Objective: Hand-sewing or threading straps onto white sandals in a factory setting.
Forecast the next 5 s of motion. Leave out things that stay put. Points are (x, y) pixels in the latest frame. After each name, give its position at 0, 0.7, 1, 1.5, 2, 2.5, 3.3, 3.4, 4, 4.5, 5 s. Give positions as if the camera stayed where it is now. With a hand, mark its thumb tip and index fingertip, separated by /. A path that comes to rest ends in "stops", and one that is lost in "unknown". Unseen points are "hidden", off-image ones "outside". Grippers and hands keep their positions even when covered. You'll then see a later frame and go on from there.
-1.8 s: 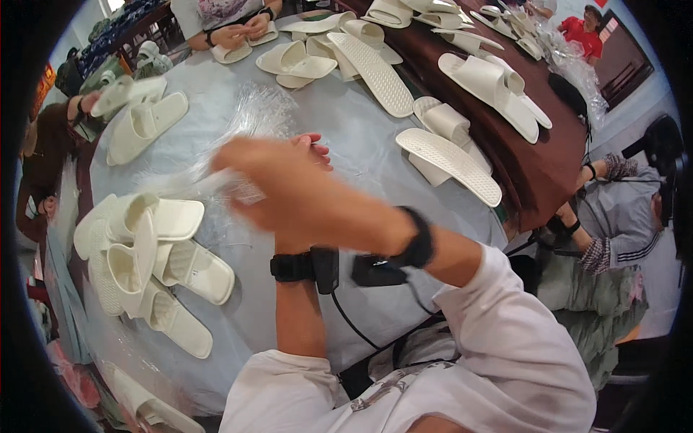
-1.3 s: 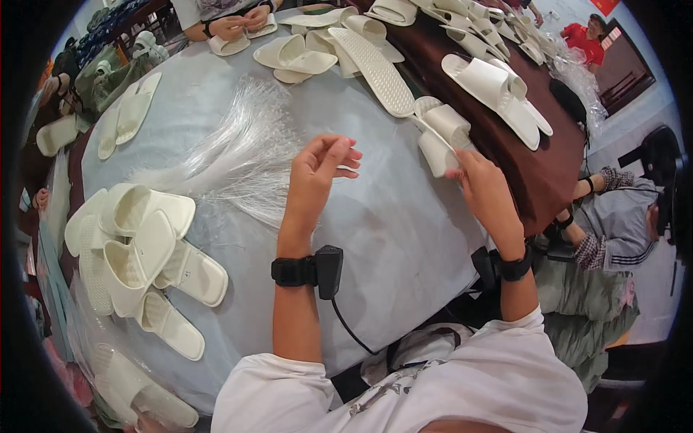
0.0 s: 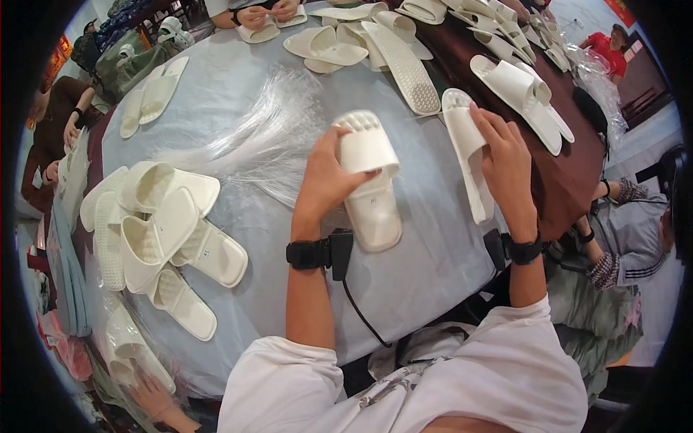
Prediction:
white slide sandal: (368, 181) (382, 209) stops
white slide sandal: (468, 154) (461, 176) stops
small pink wrapper: hidden hidden (559, 231) (559, 231) (559, 231) (552, 235) (382, 164) (388, 166) (383, 168) (381, 162) (379, 151)
left hand: (383, 177)/(358, 140) (298, 116)/(309, 124) (315, 123)/(311, 129) (333, 143)/(329, 134) (322, 128)/(324, 125) (346, 134)/(340, 147) (371, 162)/(373, 142) (372, 159)/(375, 141) (379, 158)/(375, 155) (377, 149)/(374, 150) (372, 133)/(372, 133)
right hand: (488, 146)/(470, 111) (404, 168)/(398, 141) (356, 165)/(351, 146) (345, 150)/(347, 144) (526, 227)/(486, 212) (534, 234)/(519, 222) (378, 177)/(382, 155) (386, 174)/(392, 149) (395, 164)/(396, 160) (400, 161)/(394, 157) (389, 165)/(391, 150)

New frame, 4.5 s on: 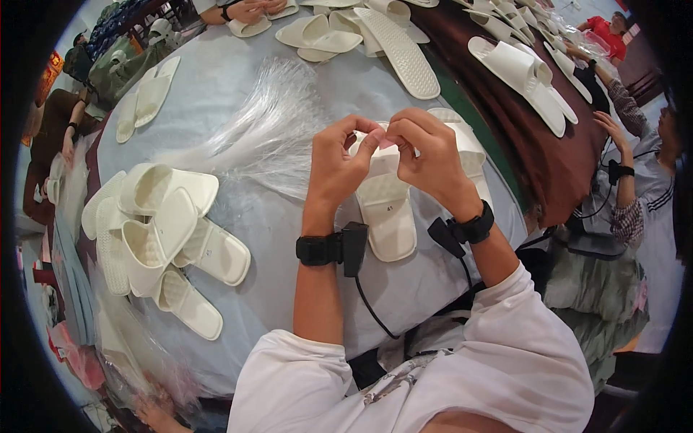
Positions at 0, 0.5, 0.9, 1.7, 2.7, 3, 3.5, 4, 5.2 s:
small pink wrapper: (386, 141) (383, 129) (397, 124) (394, 140) (395, 141) (384, 143) (392, 128) (397, 126) (405, 154)
left hand: (379, 133)/(376, 134) (374, 116)/(373, 116) (383, 132)/(380, 123) (389, 138)/(391, 132) (390, 139)/(387, 133) (382, 139)/(378, 135) (388, 127)/(383, 125) (390, 126)/(388, 119) (397, 149)/(394, 143)
right hand: (403, 143)/(397, 139) (392, 147)/(394, 132) (408, 134)/(408, 128) (395, 145)/(403, 141) (396, 146)/(407, 143) (389, 149)/(402, 150) (400, 142)/(405, 139) (408, 148)/(410, 133) (416, 145)/(417, 144)

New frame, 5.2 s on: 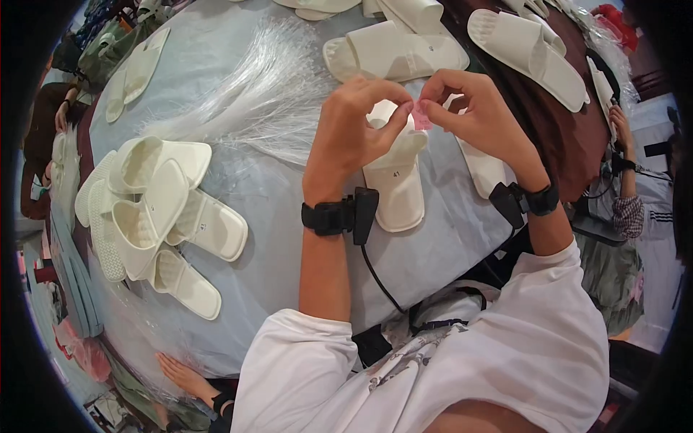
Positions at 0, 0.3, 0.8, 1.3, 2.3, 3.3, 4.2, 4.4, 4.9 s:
small pink wrapper: (420, 115) (419, 118) (415, 105) (417, 114) (416, 105) (413, 100) (410, 96) stops
left hand: (406, 110)/(403, 103) (405, 110)/(403, 104) (403, 111)/(406, 101) (407, 111)/(409, 104) (413, 104)/(408, 101) (409, 101)/(408, 97) (401, 92)/(398, 92) (404, 91)/(400, 92) (410, 92)/(408, 79)
right hand: (427, 106)/(428, 105) (424, 112)/(430, 108) (425, 110)/(429, 102) (425, 112)/(428, 103) (420, 120)/(428, 116) (415, 108)/(426, 110) (415, 113)/(420, 105) (417, 111)/(420, 102) (426, 110)/(428, 91)

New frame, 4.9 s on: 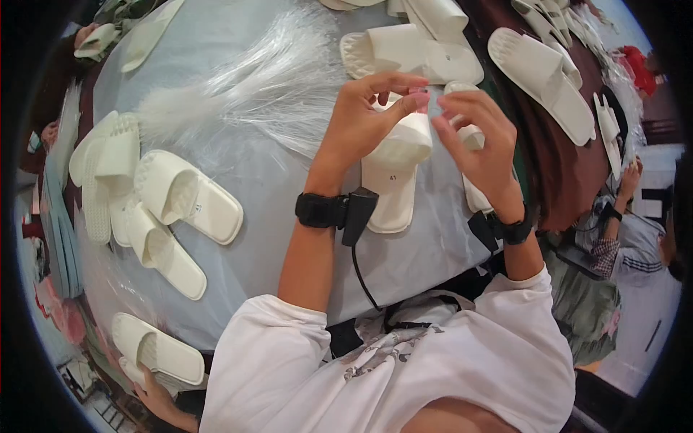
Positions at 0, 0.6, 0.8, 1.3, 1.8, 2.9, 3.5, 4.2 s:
small pink wrapper: (420, 100) (426, 130) (426, 132) (426, 128) (424, 125) (457, 238) hidden hidden
left hand: (419, 99)/(419, 86) (421, 121)/(422, 110) (422, 120)/(423, 109) (425, 115)/(426, 106) (423, 111)/(423, 100) (395, 247)/(410, 172) (435, 231)/(454, 218) (461, 119)/(450, 122)
right hand: (432, 121)/(437, 103) (446, 127)/(438, 119) (445, 128)/(438, 120) (439, 123)/(436, 117) (443, 116)/(437, 109) (475, 231)/(489, 251) (495, 162)/(496, 171) (490, 147)/(507, 144)

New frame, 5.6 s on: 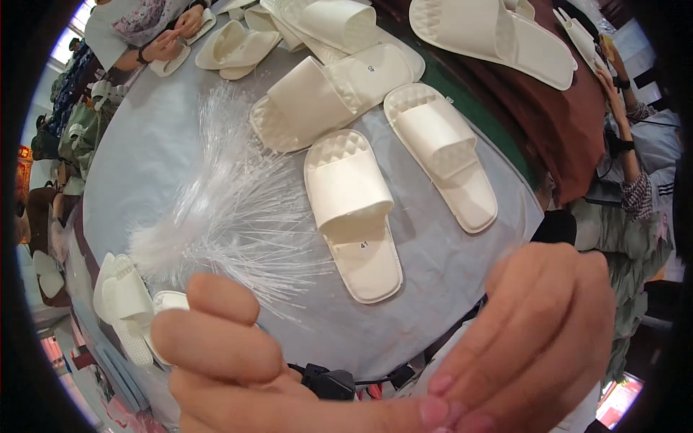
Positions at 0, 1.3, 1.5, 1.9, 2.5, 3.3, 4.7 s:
small pink wrapper: (453, 417) (485, 317) (520, 233) (567, 198) hidden hidden (523, 153)
left hand: (411, 431)/(389, 430) (325, 270)/(278, 216) (260, 257)/(228, 175) (192, 241)/(192, 182) (323, 329)/(292, 328) (304, 387)/(243, 391) (240, 228)/(241, 203)
right hand: (464, 423)/(477, 416) (492, 295)/(499, 286) (528, 228)/(527, 215) (562, 208)/(563, 200) (517, 158)/(515, 151) (508, 182)/(504, 169) (389, 249)/(375, 240)

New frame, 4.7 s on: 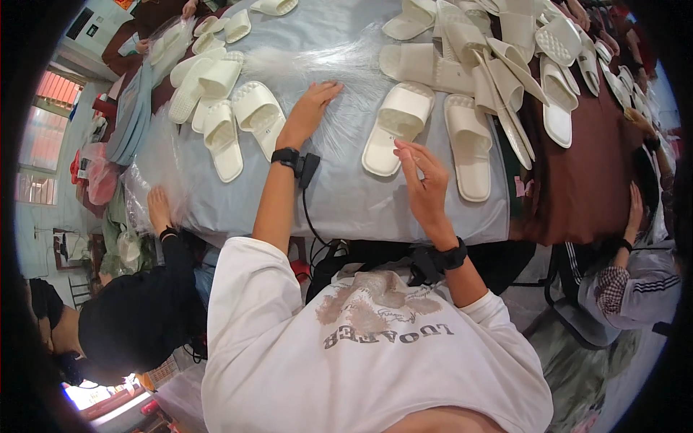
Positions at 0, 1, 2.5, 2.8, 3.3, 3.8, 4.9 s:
white slide sandal: (397, 127) (397, 127) (411, 165) (213, 87) stops
white slide sandal: (468, 144) (468, 144) (457, 170) (242, 110) (233, 116) stops
white slide sandal: (518, 70) (518, 70) (518, 70) (518, 70) (518, 70) (508, 70) (350, 120)
white slide sandal: (507, 108) (507, 108) (507, 108) (507, 108) (507, 108) (495, 94) (338, 189)
left hand: (329, 97)/(342, 85) (367, 120)/(372, 109) (426, 137)/(435, 100) (215, 100)/(214, 84) (387, 82)/(390, 61) (483, 114)/(489, 75) (314, 177)/(288, 139)
right hand: (403, 152)/(399, 144) (419, 149)/(416, 147) (502, 211)/(494, 212) (490, 212)/(485, 215) (503, 223)/(497, 227) (494, 240)/(490, 242) (424, 141)/(417, 153)

